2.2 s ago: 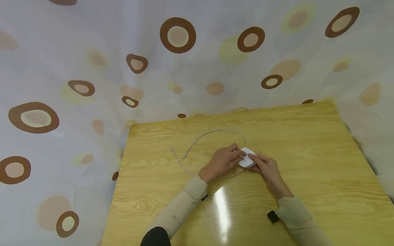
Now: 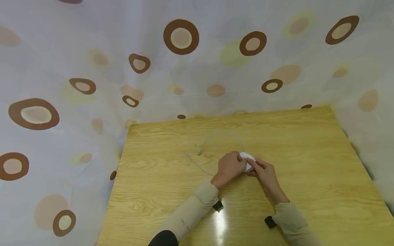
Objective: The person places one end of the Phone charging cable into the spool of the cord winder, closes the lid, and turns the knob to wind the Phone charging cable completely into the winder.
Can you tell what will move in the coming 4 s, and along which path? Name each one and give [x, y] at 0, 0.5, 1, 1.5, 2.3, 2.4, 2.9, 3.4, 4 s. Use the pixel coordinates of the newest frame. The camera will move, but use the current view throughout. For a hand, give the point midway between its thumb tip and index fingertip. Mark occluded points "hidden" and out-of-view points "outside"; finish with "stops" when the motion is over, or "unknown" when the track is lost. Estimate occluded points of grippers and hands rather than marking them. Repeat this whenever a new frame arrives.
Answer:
light grey phone charging cable: [233, 135] [235, 136] [233, 136] [234, 137] [237, 140] [237, 140] [237, 142] [257, 153] [256, 152]

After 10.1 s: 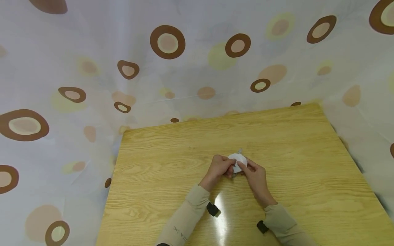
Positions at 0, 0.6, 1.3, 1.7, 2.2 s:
white octagonal cord winder: [238, 163] [236, 158] [231, 160] [223, 161] hidden
light grey phone charging cable: [240, 152] [243, 149] [244, 157] [235, 162] hidden
left hand: [238, 162] [233, 154] [230, 152] [225, 152] unknown

